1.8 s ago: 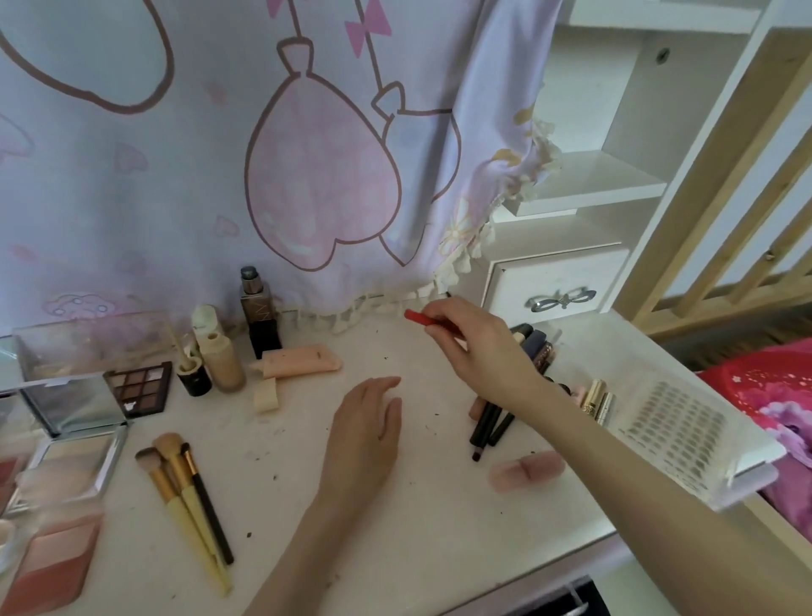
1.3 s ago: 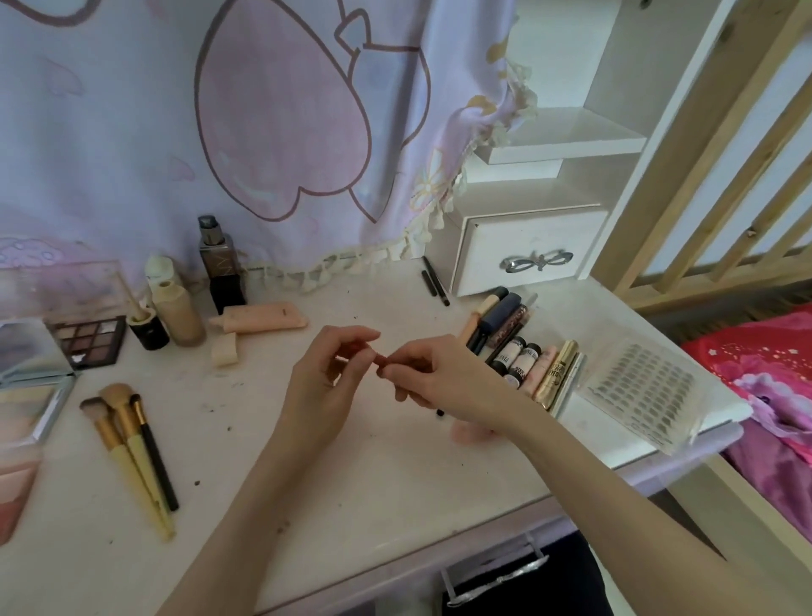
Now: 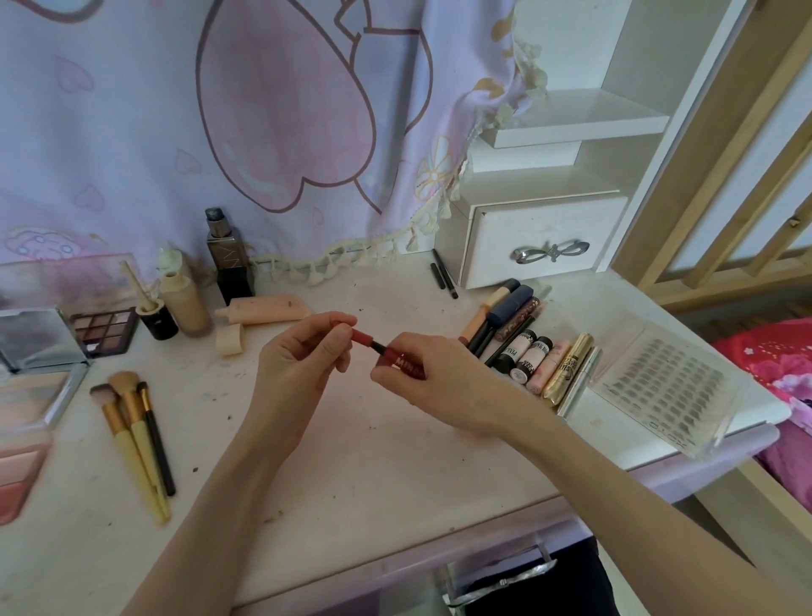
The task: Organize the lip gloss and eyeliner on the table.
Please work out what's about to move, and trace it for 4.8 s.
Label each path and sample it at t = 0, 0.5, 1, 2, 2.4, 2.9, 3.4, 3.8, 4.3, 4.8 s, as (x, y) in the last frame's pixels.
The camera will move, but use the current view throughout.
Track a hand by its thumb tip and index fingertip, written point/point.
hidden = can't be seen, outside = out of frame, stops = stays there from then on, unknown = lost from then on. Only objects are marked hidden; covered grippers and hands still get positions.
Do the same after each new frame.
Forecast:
red eyeliner pen: (398, 359) (435, 280) (434, 276) stops
red eyeliner cap: (360, 337) (381, 291) (398, 286) (425, 278) stops
long black eyeliner pencil: (478, 374) (478, 374) (478, 374) (478, 374) (478, 374) (478, 374) (473, 374) (495, 293) (440, 275) (470, 255)
left hand: (346, 331)/(360, 321) (372, 291)/(372, 294) (392, 288)/(380, 291) (417, 283)/(427, 281) (419, 290)/(428, 274) (414, 334)/(422, 309) (410, 339)/(421, 327) (407, 312)/(421, 289) (403, 284)/(402, 263) (403, 285)/(406, 282)
right hand: (369, 363)/(377, 372) (432, 280)/(429, 288) (422, 279)/(431, 284) (441, 289)/(432, 288) (456, 293)/(442, 288) (468, 328)/(454, 324) (476, 354)/(461, 356) (485, 293)/(477, 286) (439, 272)/(427, 270) (476, 226)/(455, 253)

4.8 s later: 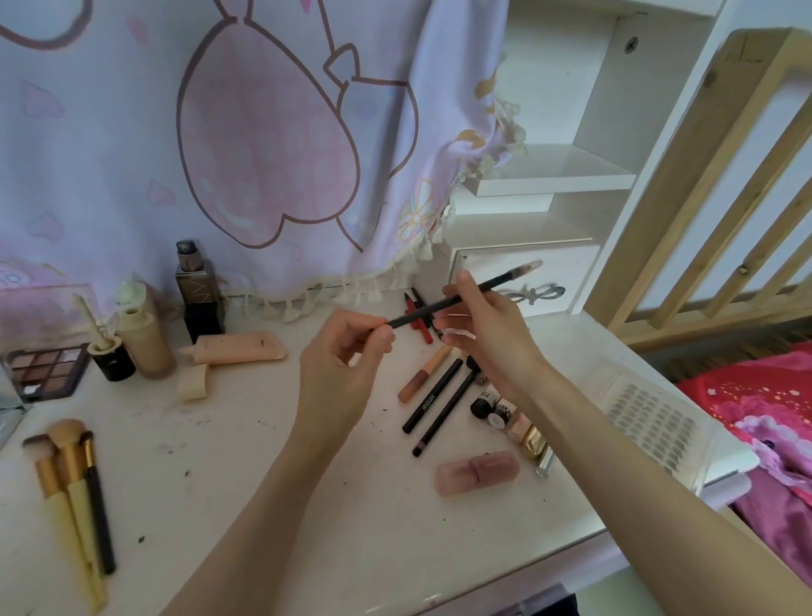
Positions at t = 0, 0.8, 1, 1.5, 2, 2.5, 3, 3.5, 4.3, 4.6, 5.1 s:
long black eyeliner pencil: (453, 301) (410, 396) (410, 393) (410, 383) (415, 328) (399, 337) (392, 341) (402, 334) (415, 336) stops
clear pencil cap: (527, 268) (338, 321) (338, 321) (307, 319) (340, 362) (329, 347) (333, 346) (353, 358) hidden hidden (394, 336)
left hand: (385, 330)/(389, 328) (327, 305)/(344, 298) (330, 307)/(345, 301) (304, 299)/(311, 303) (339, 336)/(329, 334) (336, 340)/(333, 331) (340, 343)/(338, 329) (360, 353)/(353, 343) (404, 318)/(398, 315) (396, 333)/(395, 315) (387, 387)/(392, 366)
right hand: (459, 271)/(438, 297) (372, 358)/(376, 387) (373, 360)/(380, 388) (386, 377)/(396, 399) (420, 327)/(413, 319) (408, 331)/(408, 333) (403, 328)/(401, 329) (392, 338)/(393, 325) (440, 330)/(424, 326) (464, 346)/(444, 336) (467, 462)/(462, 435)

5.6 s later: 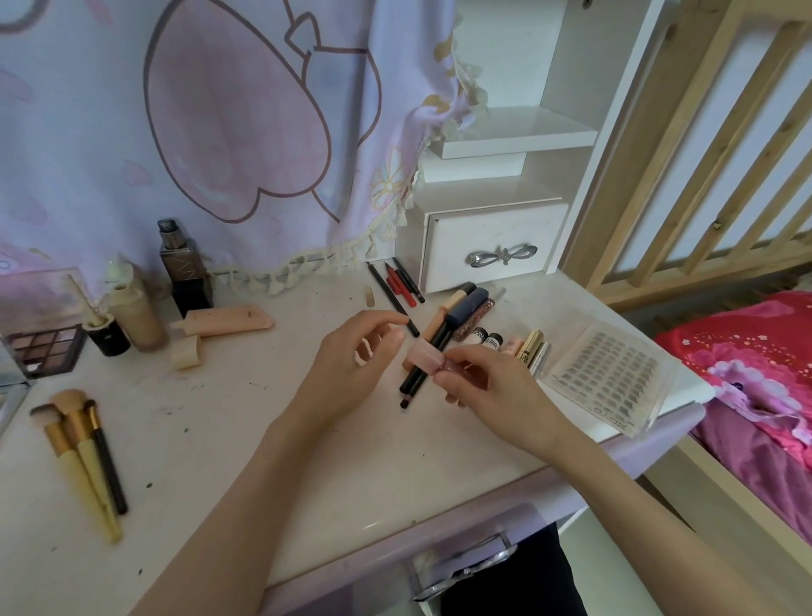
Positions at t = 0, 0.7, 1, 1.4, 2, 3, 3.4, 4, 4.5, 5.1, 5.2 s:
pink lip gloss bottle: (454, 370) (422, 348) (416, 365) (415, 366) (425, 369) (414, 369) (386, 354) (352, 329) (292, 351) (256, 351) (253, 351)
pink lip gloss applicator cap: (425, 357) (401, 337) (391, 349) (397, 344) (407, 335) (394, 335) (338, 333) (177, 300) (242, 356) (236, 366) (232, 366)
left hand: (399, 327)/(413, 318) (394, 315)/(401, 322) (390, 313)/(397, 338) (408, 337)/(414, 323) (405, 342)/(412, 314) (409, 337)/(415, 312) (358, 327)/(353, 313) (189, 296)/(189, 283) (243, 356)/(243, 340) (220, 377)/(236, 347) (217, 377)/(233, 349)
right hand: (431, 370)/(432, 371) (411, 348)/(410, 361) (412, 349)/(403, 378) (421, 356)/(399, 370) (429, 355)/(399, 371) (404, 376)/(402, 371) (365, 361)/(372, 347) (343, 342)/(354, 339) (281, 328)/(293, 352) (248, 358)/(251, 348) (245, 360)/(247, 346)

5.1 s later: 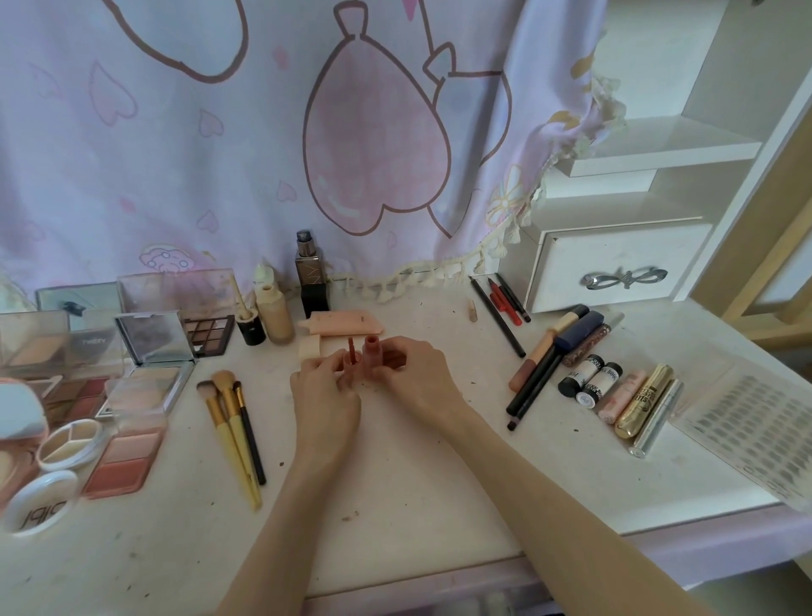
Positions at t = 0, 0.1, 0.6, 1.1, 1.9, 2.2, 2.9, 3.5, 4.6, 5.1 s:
black eyeliner with pink band: (537, 389) (537, 389) (541, 389) (545, 388) (593, 398) (573, 436) (580, 442) (556, 336) (486, 309) (482, 311)
slim black eyeliner cap: hidden hidden hidden hidden (639, 368) (532, 410) (530, 411) (462, 322) (471, 308) (470, 310)
left hand: (338, 376)/(351, 349) (336, 375)/(349, 350) (388, 370)/(387, 352) (525, 416)/(511, 414) (516, 435)/(524, 437) (515, 389)/(531, 365) (514, 397)/(528, 399) (446, 326)/(446, 330) (463, 312)/(470, 304) (448, 313)/(461, 306)
right hand: (364, 361)/(365, 352) (361, 363)/(362, 350) (450, 354)/(442, 337) (551, 427)/(540, 416) (590, 376)/(566, 382) (535, 421)/(513, 431) (520, 440)/(523, 426) (533, 320)/(532, 349) (478, 308)/(489, 317) (479, 308)/(489, 313)

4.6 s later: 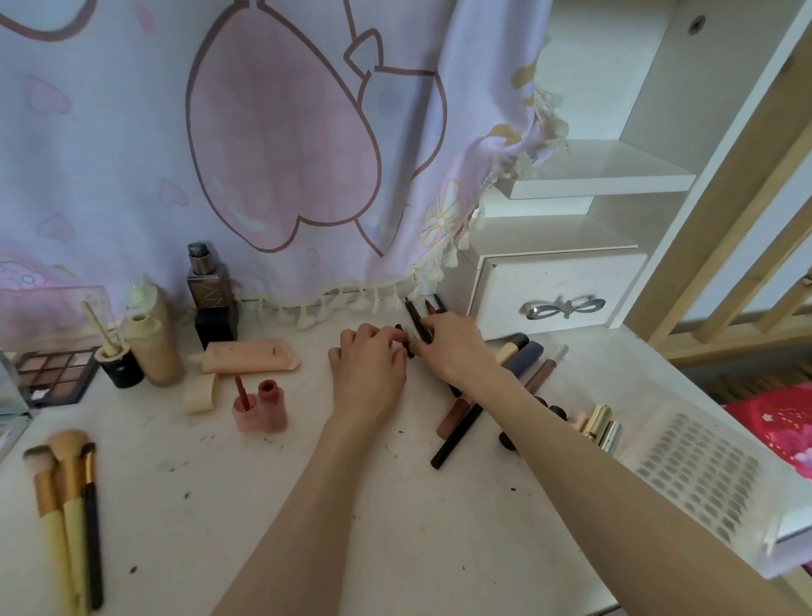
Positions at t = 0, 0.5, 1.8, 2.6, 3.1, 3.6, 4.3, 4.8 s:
black eyeliner with white lettering: (459, 432) (459, 432) (459, 432) (501, 411) (504, 410) (491, 373) (513, 382) (529, 376)
thick black eyeliner cap: hidden hidden hidden hidden hidden (475, 316) (457, 382) (476, 390)
left hand: (395, 342)/(403, 332) (378, 343)/(394, 333) (404, 357)/(413, 340) (493, 413)/(478, 401) (500, 412)/(485, 399) (482, 352)/(492, 358) (490, 375)/(501, 383) (512, 379)/(508, 399)
right hand: (412, 337)/(424, 348) (413, 338)/(425, 342) (539, 372)/(521, 365) (528, 427)/(514, 384) (532, 425)/(515, 385) (532, 421)/(524, 378) (540, 354)/(517, 366) (522, 351)/(498, 376)

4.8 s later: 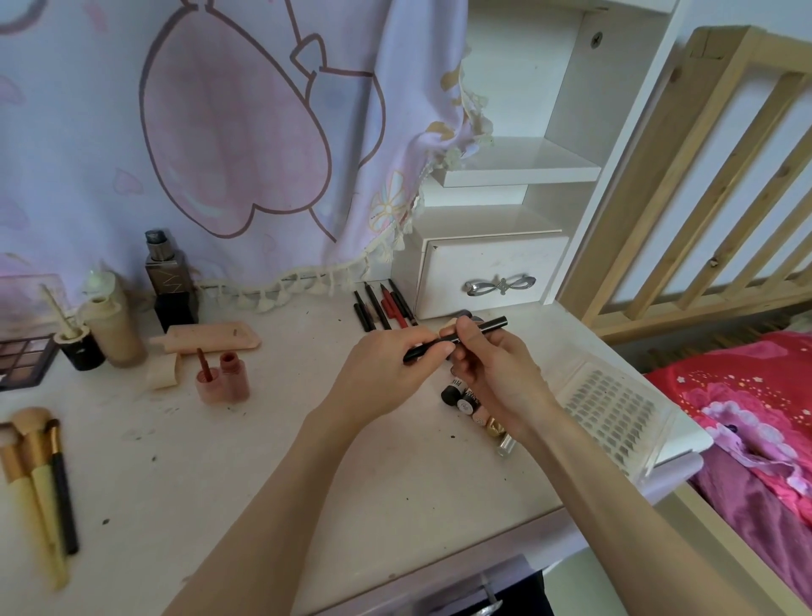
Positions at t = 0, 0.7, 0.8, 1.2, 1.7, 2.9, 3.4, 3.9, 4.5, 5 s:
black eyeliner with white lettering: (459, 335) (477, 313) (467, 313) (392, 324) (355, 326) (361, 325) stops
thick black eyeliner cap: (417, 352) (369, 340) (345, 318) (311, 317) (309, 324) (345, 317) (347, 318) (337, 332) (337, 332) (357, 320)
left hand: (448, 341)/(446, 358) (380, 347)/(380, 327) (353, 328)/(350, 325) (312, 323)/(307, 329) (314, 323)/(302, 324) (329, 334)/(349, 312) (333, 333)/(347, 307) (339, 349)/(334, 319) (343, 365)/(328, 331) (359, 340)/(351, 316)
right hand: (456, 317)/(434, 337) (479, 302)/(479, 310) (468, 306)/(466, 307) (375, 321)/(365, 305) (337, 342)/(339, 313) (365, 348)/(357, 324) (375, 343)/(370, 319) (496, 363)/(478, 352) (518, 446)/(515, 439) (519, 438)/(496, 426)

